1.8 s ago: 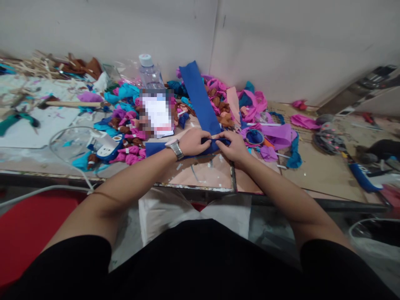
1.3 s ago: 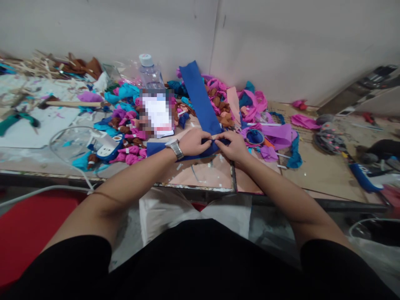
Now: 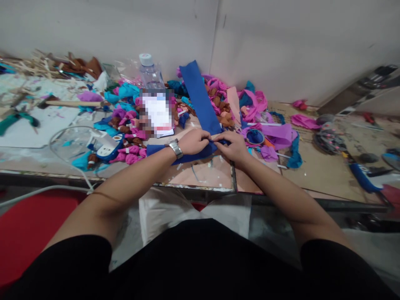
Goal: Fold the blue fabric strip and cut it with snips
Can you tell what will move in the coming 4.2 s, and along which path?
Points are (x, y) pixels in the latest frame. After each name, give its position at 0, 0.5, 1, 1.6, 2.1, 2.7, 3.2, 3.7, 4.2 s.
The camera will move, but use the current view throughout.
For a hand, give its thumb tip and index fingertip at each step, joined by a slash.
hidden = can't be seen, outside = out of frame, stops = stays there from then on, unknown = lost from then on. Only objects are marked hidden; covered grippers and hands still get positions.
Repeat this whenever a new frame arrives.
left hand: (207, 141)/(210, 144) (213, 139)/(209, 144) (214, 139)/(209, 144) (215, 139)/(208, 145) (215, 139)/(209, 145) (215, 140)/(210, 145) (216, 141)/(211, 145) (214, 143)/(211, 145) (213, 142)/(212, 145)

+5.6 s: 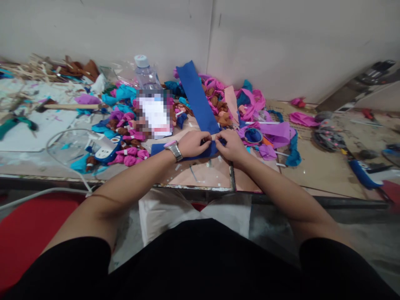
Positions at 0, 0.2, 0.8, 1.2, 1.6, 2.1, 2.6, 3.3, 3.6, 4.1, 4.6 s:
left hand: (210, 143)/(209, 144) (208, 141)/(209, 142) (203, 136)/(204, 136) (199, 134)/(202, 135) (210, 142)/(209, 144) (211, 141)/(210, 143) (211, 141)/(210, 143) (207, 141)/(210, 143) (205, 140)/(209, 141) (204, 139)/(207, 143) (211, 138)/(208, 144)
right hand: (216, 142)/(216, 144) (217, 141)/(217, 142) (221, 138)/(221, 140) (222, 136)/(222, 138) (215, 141)/(216, 142) (215, 141)/(213, 140) stops

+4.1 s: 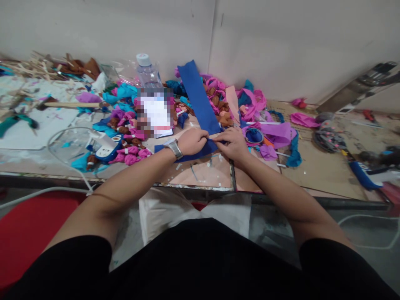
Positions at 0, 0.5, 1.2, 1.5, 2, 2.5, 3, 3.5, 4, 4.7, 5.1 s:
left hand: (205, 139)/(208, 143) (212, 138)/(209, 143) (213, 139)/(210, 143) (214, 139)/(209, 144) (213, 137)/(210, 143) (213, 137)/(209, 143) (214, 139)/(210, 143) (215, 139)/(209, 144) (213, 140)/(211, 143) (213, 138)/(212, 140) (215, 141)/(214, 142)

